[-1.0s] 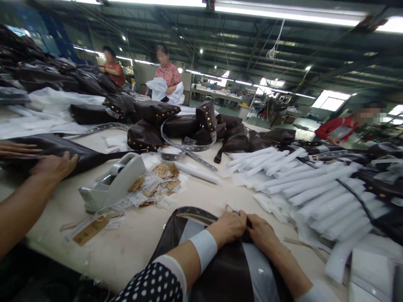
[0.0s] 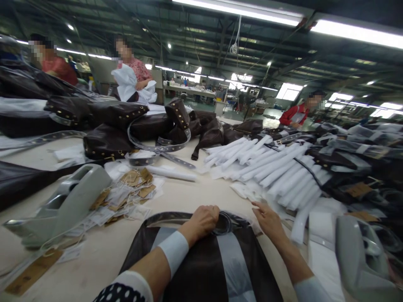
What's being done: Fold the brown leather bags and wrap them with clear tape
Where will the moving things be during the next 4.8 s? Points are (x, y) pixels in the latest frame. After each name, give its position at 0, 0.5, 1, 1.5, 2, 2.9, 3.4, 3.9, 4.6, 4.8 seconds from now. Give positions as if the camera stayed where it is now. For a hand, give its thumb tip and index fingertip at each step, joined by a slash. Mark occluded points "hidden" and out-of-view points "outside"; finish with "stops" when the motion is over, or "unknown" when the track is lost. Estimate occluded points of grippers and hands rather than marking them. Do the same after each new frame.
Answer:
thin tan paper strip: (265, 220) (264, 220) (265, 229) (280, 215) (235, 226) (267, 243) stops
translucent wrapping strip: hidden hidden hidden hidden hidden (274, 211) (278, 210) (276, 217) (277, 215) (285, 212)
right hand: (255, 210)/(250, 204) (272, 221)/(266, 220) (277, 225)/(271, 227) (284, 211)/(284, 214) (241, 222)/(243, 221) (283, 227)/(277, 228) (280, 209)/(279, 206) (275, 216)/(273, 217) (275, 216)/(280, 226) (279, 211)/(279, 216)

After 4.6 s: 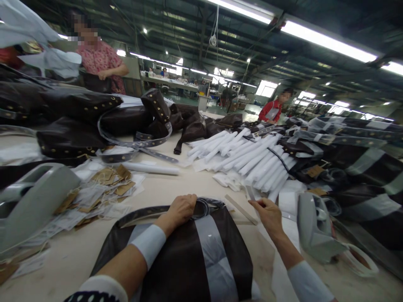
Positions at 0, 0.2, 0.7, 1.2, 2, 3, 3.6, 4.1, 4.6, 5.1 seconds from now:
translucent wrapping strip: (252, 196) (257, 192) (215, 195) (202, 213) (194, 200) (195, 193) (191, 193) (191, 197) stops
right hand: (249, 198)/(255, 206) (251, 192)/(253, 197) (204, 202)/(205, 201) (206, 212)/(198, 210) (198, 205)/(196, 209) (203, 192)/(201, 198) (194, 196)/(193, 196) (190, 194)/(192, 194) (195, 204)/(191, 202) (192, 202)/(192, 201)

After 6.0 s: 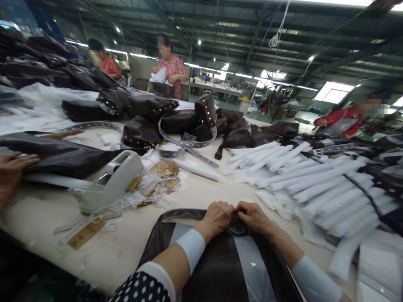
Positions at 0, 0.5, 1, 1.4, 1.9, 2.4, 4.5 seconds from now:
right hand: (239, 213)/(236, 216) (236, 214)/(233, 217) (242, 222)/(231, 219) (242, 222)/(229, 217) (241, 221)/(229, 216) (238, 216)/(235, 216) outside

